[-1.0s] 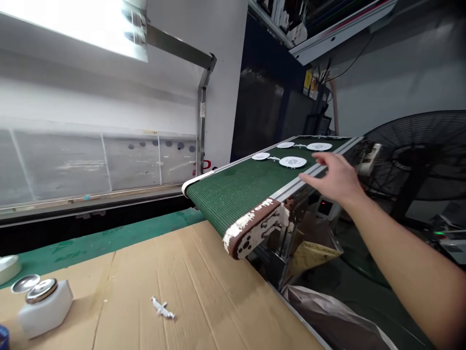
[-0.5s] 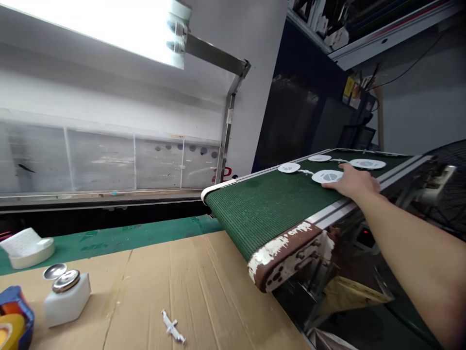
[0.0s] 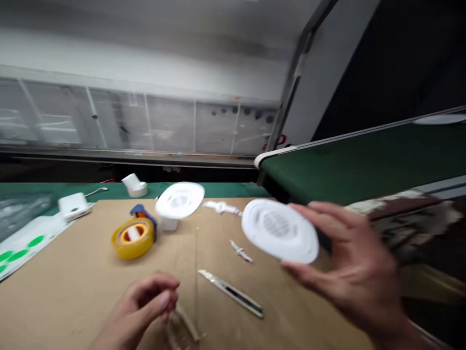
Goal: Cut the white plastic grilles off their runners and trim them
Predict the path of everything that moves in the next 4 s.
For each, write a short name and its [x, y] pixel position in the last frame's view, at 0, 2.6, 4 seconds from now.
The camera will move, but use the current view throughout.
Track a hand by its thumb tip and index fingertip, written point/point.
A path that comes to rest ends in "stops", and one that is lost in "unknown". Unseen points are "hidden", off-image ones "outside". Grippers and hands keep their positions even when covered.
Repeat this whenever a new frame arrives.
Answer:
white oval plastic grille: [179, 200] [105, 270] [137, 246]
white oval plastic grille: [280, 230] [191, 298] [164, 293]
white plastic runner: [221, 207] [159, 286] [156, 270]
left hand: [171, 300]/[173, 296] [155, 284]/[156, 279] [143, 277]/[149, 277]
right hand: [284, 257]/[301, 210] [203, 330]/[206, 279] [184, 228]/[182, 234]

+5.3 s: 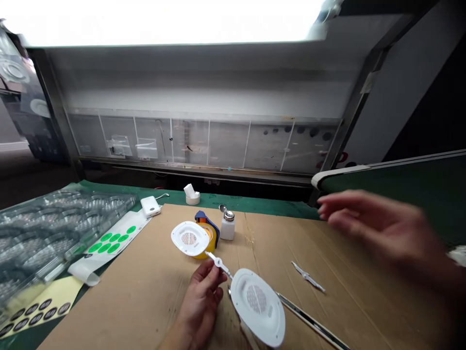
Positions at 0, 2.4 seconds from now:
white oval plastic grille: [190, 238] [205, 259]
white oval plastic grille: [257, 305] [276, 298]
white plastic runner: [219, 263] [229, 276]
left hand: [221, 264]/[214, 261] [231, 278]/[224, 269]
right hand: [325, 218]/[319, 208] [311, 342]/[308, 319]

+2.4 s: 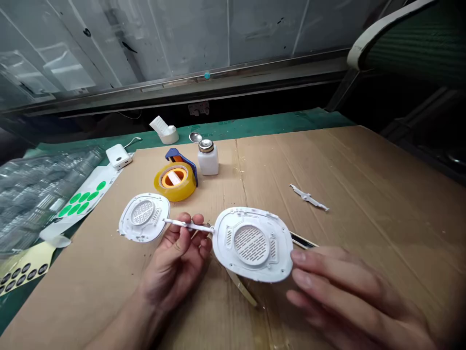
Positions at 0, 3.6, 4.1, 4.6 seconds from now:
white oval plastic grille: [144, 217] [135, 292] [149, 322] [196, 249]
white plastic runner: [189, 226] hidden hidden [211, 316]
right hand: [298, 283]/[298, 278] [112, 262]/[142, 226] [115, 250]/[173, 237] [305, 187]/[309, 185]

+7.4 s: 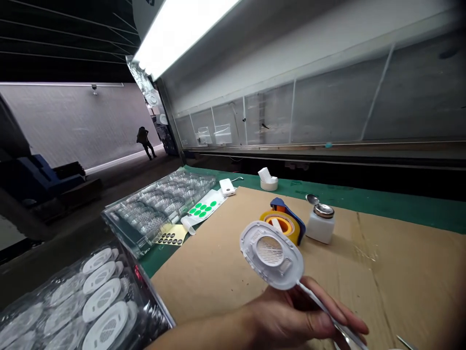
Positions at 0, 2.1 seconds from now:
white plastic runner: [331, 318] [312, 254]
left hand: [331, 327]/[339, 322] [298, 283]/[287, 242]

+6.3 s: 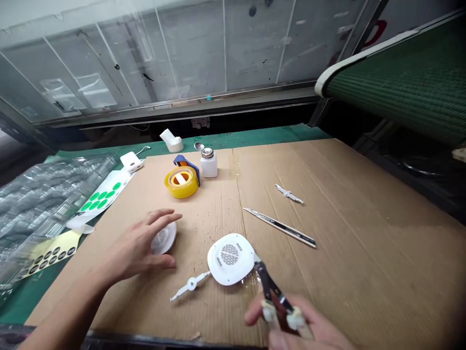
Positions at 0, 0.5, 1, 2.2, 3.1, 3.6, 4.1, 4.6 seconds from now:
white oval plastic grille: [231, 259] [234, 259] [202, 201] [224, 234] [210, 253] [189, 237] [153, 210] [169, 218]
white plastic runner: [191, 284] [191, 286] [214, 179] [270, 239] [236, 214] [236, 214] [236, 214] [231, 211]
side cutters with cream handles: hidden [344, 265] [255, 218] [255, 235] [244, 243] [260, 215] [280, 206] [285, 200]
left hand: [175, 254]/[180, 216] [233, 256]/[261, 266] [214, 210]/[200, 187] [246, 248]/[222, 208] [233, 255]/[220, 230] [201, 224]/[201, 208] [154, 197]/[172, 183] [178, 227]/[178, 202]

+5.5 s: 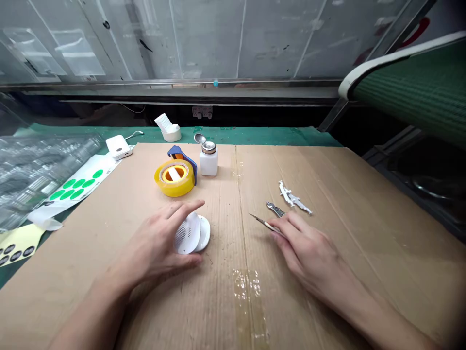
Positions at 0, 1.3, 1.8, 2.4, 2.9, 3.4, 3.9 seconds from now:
white oval plastic grille: [202, 233] [209, 266] [238, 303] [224, 299] [219, 301] [222, 307] [221, 310]
white oval plastic grille: [186, 234] [209, 257] hidden hidden hidden hidden hidden
slim utility knife: [271, 227] [286, 237] [273, 246] [281, 233] [268, 269] [262, 287] [262, 288]
left hand: [197, 251]/[198, 205] [197, 232]/[236, 237] [234, 246]/[272, 302] [228, 242]/[266, 294] [226, 247]/[261, 305] [231, 253]/[262, 315] [227, 251]/[270, 303]
right hand: [276, 232]/[267, 230] [273, 244]/[267, 238] [247, 265]/[247, 262] [286, 234]/[276, 229] [273, 261]/[263, 255] [260, 285]/[264, 276] [259, 288]/[266, 279]

